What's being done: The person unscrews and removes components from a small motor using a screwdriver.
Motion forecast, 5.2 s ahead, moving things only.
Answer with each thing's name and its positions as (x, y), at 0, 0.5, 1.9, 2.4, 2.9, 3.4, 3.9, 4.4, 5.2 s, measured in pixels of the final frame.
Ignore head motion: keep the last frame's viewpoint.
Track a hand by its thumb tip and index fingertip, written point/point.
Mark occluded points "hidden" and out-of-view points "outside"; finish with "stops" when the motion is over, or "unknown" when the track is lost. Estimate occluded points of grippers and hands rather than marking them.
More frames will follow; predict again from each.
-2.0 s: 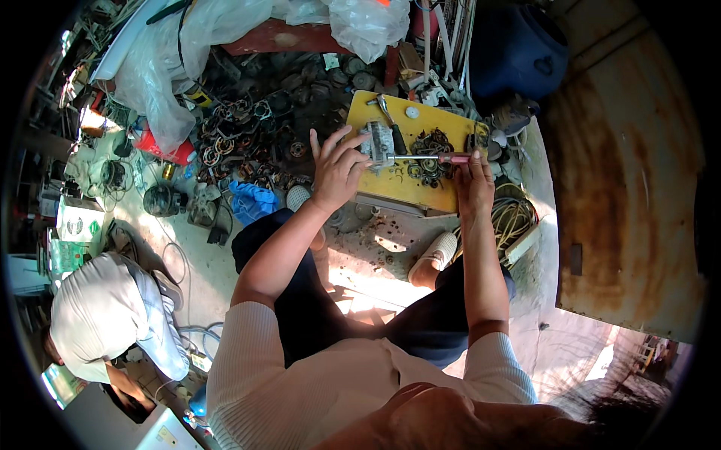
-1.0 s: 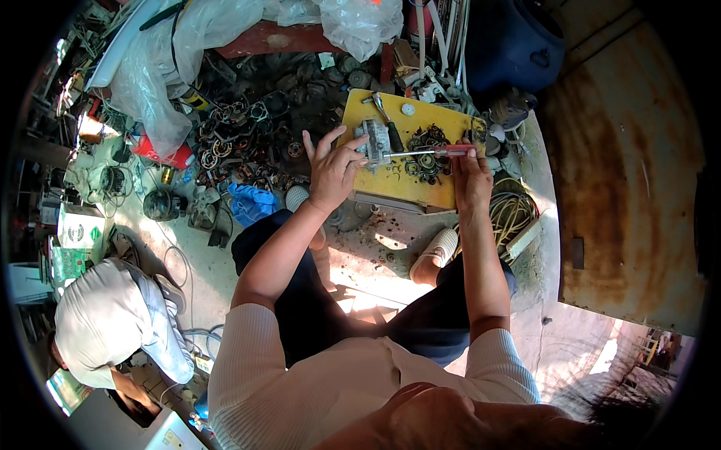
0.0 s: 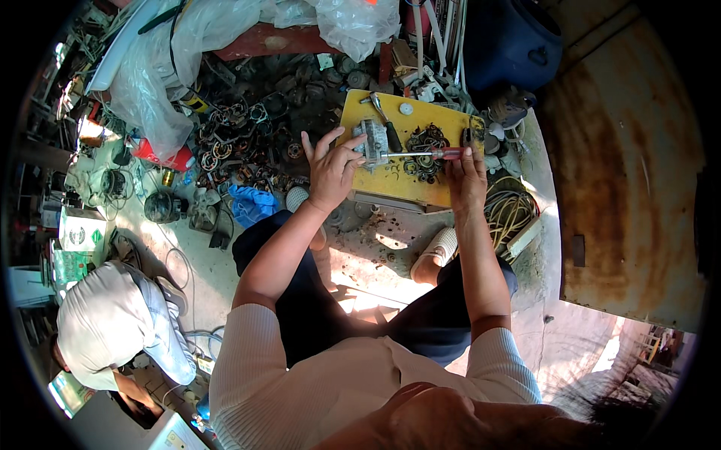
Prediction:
black-handled ratchet wrench: (385, 120) (385, 120) (390, 124) (379, 119) (300, 80) (302, 121) (318, 130) (322, 136) (329, 182)
left hand: (359, 157)/(355, 157) (359, 157)/(353, 157) (377, 108)/(377, 100) (365, 101)/(372, 97) (317, 100)/(310, 99) (331, 145)/(329, 139) (345, 164)/(339, 150) (347, 166)/(341, 150) (351, 171)/(344, 150)

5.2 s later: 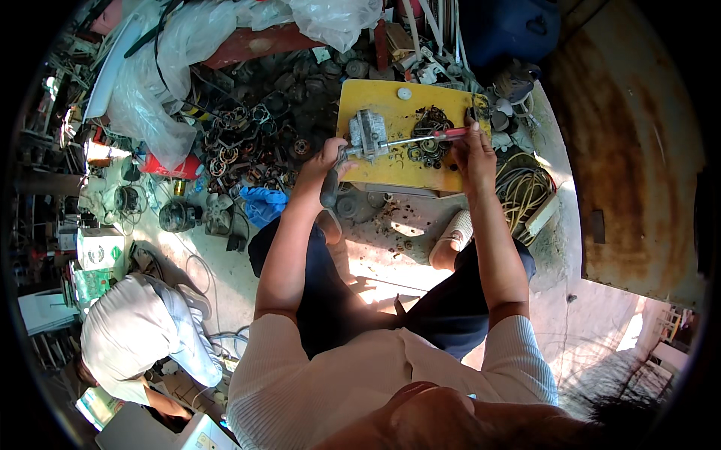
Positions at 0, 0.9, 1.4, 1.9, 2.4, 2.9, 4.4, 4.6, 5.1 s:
black-handled ratchet wrench: (332, 177) (329, 151) (333, 150) (330, 147) (332, 150) (331, 147) stops
left hand: (354, 164)/(344, 143) (352, 149)/(343, 150) stops

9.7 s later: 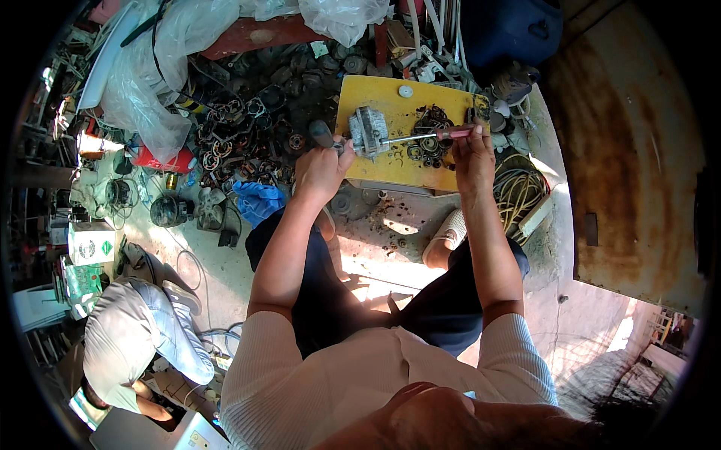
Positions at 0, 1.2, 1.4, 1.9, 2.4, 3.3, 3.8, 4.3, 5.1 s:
black-handled ratchet wrench: (326, 138) (323, 136) (324, 136) (324, 137) (323, 136) (328, 126) (330, 125) (327, 127) (327, 118)

